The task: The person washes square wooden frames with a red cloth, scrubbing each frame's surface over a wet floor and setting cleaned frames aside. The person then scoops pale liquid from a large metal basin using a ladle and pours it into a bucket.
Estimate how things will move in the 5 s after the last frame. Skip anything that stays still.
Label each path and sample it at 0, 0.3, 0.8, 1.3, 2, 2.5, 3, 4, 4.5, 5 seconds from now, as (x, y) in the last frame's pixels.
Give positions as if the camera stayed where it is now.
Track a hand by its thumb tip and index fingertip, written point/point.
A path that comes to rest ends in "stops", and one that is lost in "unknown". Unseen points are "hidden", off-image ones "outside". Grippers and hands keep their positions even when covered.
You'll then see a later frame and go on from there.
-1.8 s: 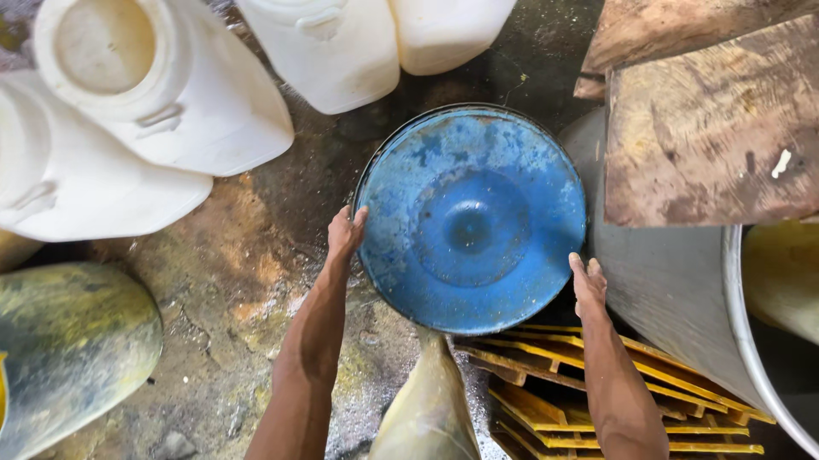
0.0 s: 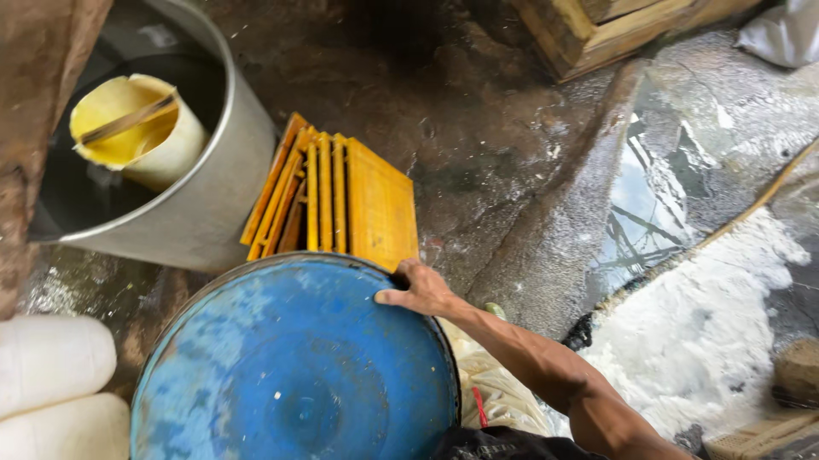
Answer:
drum with blue lid: (298, 383) (404, 305) (522, 186) (594, 160) (645, 147) (656, 152) (654, 156) (646, 125) stops
left hand: (158, 428)/(175, 427) (283, 334)/(287, 335) (434, 172)/(427, 179) (552, 59)/(530, 77) (652, 36)/(621, 52) (673, 46)/(642, 59) (676, 84)/(645, 83) (626, 201)/(605, 196) (801, 293)/(772, 279) outside
right hand: (379, 298)/(397, 278) (549, 240)/(558, 241) (739, 161)/(740, 171) (778, 144)/(773, 163) (809, 97)/(798, 115) (808, 94)/(800, 113) (773, 110)/(800, 108) (682, 335)/(668, 340) (788, 453)/(764, 450) outside

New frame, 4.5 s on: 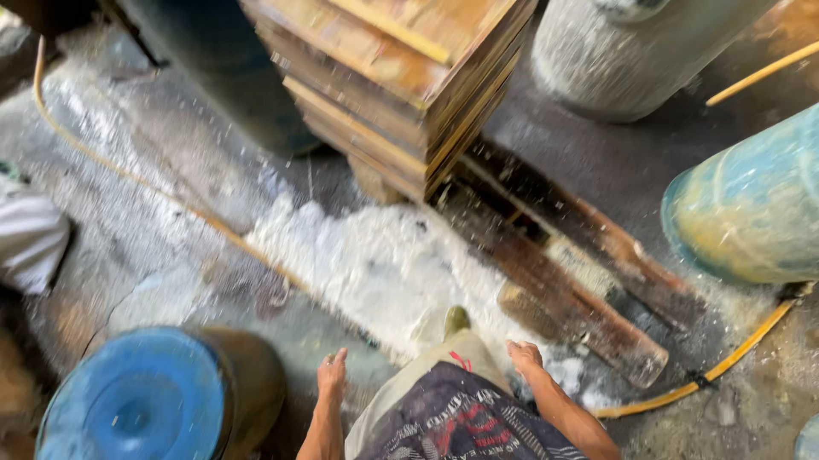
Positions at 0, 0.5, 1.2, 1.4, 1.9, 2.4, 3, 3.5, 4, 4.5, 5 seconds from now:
dark-rimmed square wooden frame: (390, 38) (390, 38) outside (402, 1) (445, 71) (507, 201) (547, 295) (578, 296) (604, 275) stops
left hand: (345, 343)/(336, 350) (319, 141)/(298, 136) outside/(284, 5) (293, 1)/(281, 14) (308, 120)/(286, 131) (398, 204)/(393, 206) (458, 238)/(451, 244) (518, 235)/(510, 244) (563, 222)/(555, 208) (491, 68)/(492, 64) (483, 54)/(479, 37)
right hand: (500, 333)/(506, 347) (530, 179)/(527, 181) (487, 96)/(488, 104) (483, 99)/(483, 105) (544, 116)/(545, 124) (614, 221)/(605, 232) (631, 328)/(620, 342) (649, 339)/(634, 352) (665, 343)/(654, 350) (574, 232)/(575, 227) (492, 202)/(493, 197)

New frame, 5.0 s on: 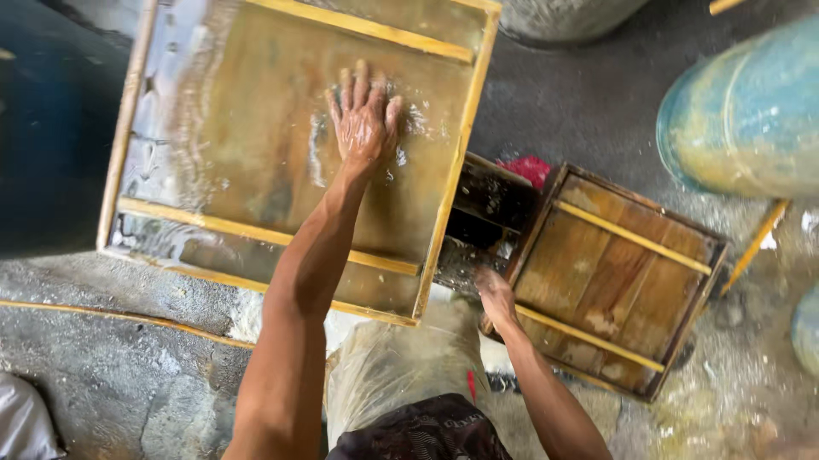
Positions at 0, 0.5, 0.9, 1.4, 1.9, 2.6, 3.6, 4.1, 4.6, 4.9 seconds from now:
red mesh cloth: (525, 170) (525, 170) (525, 170) (529, 195) (506, 149) (500, 76) (387, 123) (317, 113) (383, 90) (225, 89)
left hand: (401, 106)/(384, 76) (467, 141)/(448, 108) (422, 188)/(390, 156) unknown
right hand: (476, 275)/(474, 262) (513, 197)/(509, 194) (509, 157)/(515, 155) (500, 200)/(507, 206) (502, 157)/(501, 149) (580, 20)/(552, 30) (317, 101)/(339, 53) (321, 68)/(329, 54) (336, 88)/(350, 42) (210, 126)/(200, 88)

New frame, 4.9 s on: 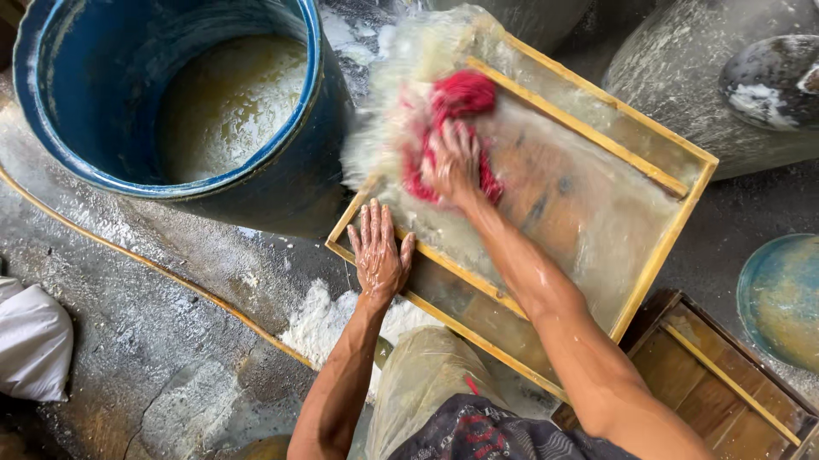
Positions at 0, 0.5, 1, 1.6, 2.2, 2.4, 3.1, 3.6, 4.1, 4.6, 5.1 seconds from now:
red mesh cloth: (450, 138) (577, 208) (490, 217) (624, 143) (494, 70) (597, 133) (478, 54) (530, 89) (485, 63) (587, 171) (434, 184)
left hand: (411, 235)/(384, 207) (417, 238)/(391, 208) (411, 236)/(383, 207) (414, 246)/(386, 214) (411, 246)/(381, 211) (412, 244)/(383, 210) (415, 244)/(383, 210) (419, 241)/(386, 206) (417, 241)/(383, 206) (418, 237)/(379, 204) (395, 225)/(373, 195)
right hand: (425, 161)/(433, 131) (576, 212)/(592, 188) (504, 230)/(503, 209) (614, 184)/(628, 157) (501, 109)/(507, 72) (611, 176)/(619, 137) (467, 80)/(474, 64) (535, 118)/(540, 98) (486, 88)/(494, 56) (551, 215)/(560, 167) (413, 213)/(420, 190)

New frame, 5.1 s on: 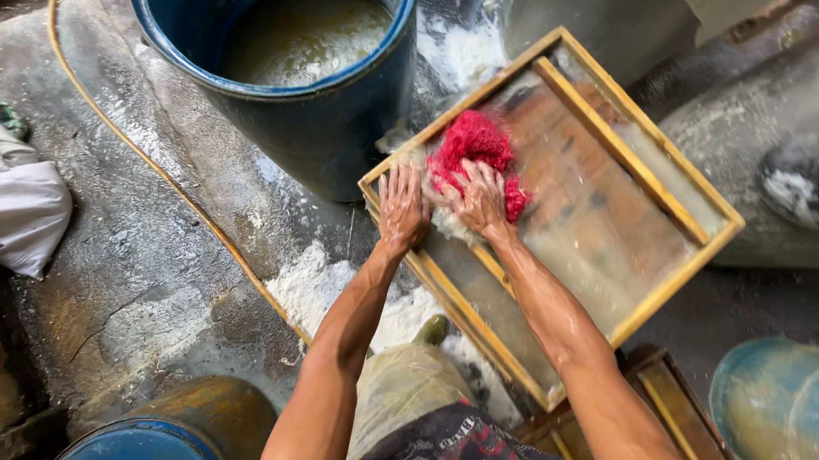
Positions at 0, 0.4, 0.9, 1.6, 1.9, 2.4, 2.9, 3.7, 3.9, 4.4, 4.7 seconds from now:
light-rimmed square wooden frame: (553, 215) (553, 215) (553, 215) (553, 215) (553, 215) (553, 215) (555, 212) (536, 218) (542, 245) (642, 306) (614, 309)
red mesh cloth: (476, 164) (542, 347) (414, 217) (559, 361) (493, 269) (442, 203) (634, 325) (606, 267) (606, 267) (620, 288) (570, 272)
left hand: (423, 197)/(412, 162) (345, 274)/(323, 246) (278, 388)/(243, 378) (313, 342)/(289, 320) (292, 318)/(268, 304) (378, 240)/(349, 215) (416, 174)/(394, 148) (398, 172)/(382, 173) (398, 208)/(382, 212) (545, 266)/(550, 207) (532, 283)/(549, 247)
right hand: (444, 190)/(456, 173) (555, 346)/(556, 327) (412, 212)/(395, 203) (593, 345)/(601, 322) (484, 271)/(490, 253) (443, 227)/(454, 201) (637, 324)/(633, 309) (571, 364)/(566, 359) (595, 388)/(591, 386) outside outside

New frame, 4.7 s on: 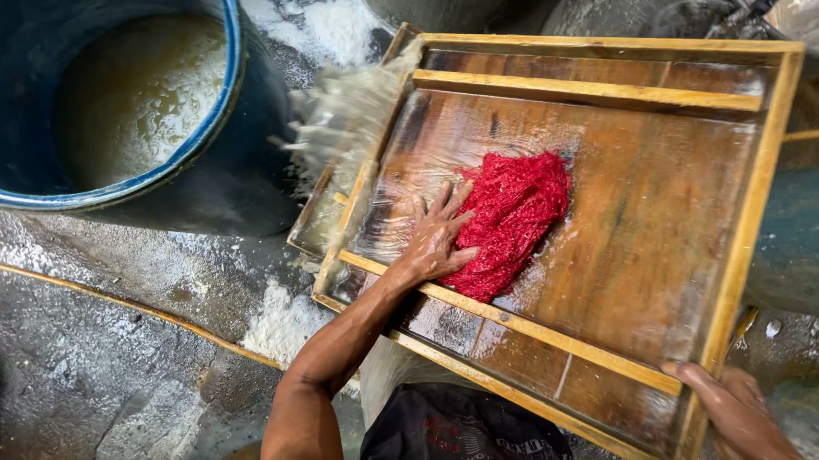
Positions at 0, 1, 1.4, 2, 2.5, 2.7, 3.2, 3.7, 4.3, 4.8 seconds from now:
light-rimmed square wooden frame: (557, 236) (498, 309) (537, 331) (589, 346) (598, 332) (607, 323) (596, 335) (608, 340) (618, 307) (618, 307)
red mesh cloth: (507, 221) (656, 378) (656, 378) (656, 378) (656, 378) (656, 378) (656, 378) (656, 378) (580, 329) (460, 264)
left hand: (476, 254)/(477, 213) (424, 326)/(412, 325) (495, 360)/(481, 351) (568, 330)/(560, 329) (546, 381)/(531, 371) (543, 375)/(534, 376) (538, 376)/(530, 376) (546, 385)/(526, 367) (561, 327)/(548, 306) (386, 370)/(364, 360)
right hand: (681, 369)/(674, 373) (663, 354)/(621, 355) (683, 380)/(648, 379) (729, 414)/(707, 421) outside outside outside (689, 455)/outside (593, 354)/(592, 311) (459, 289)/(444, 277)

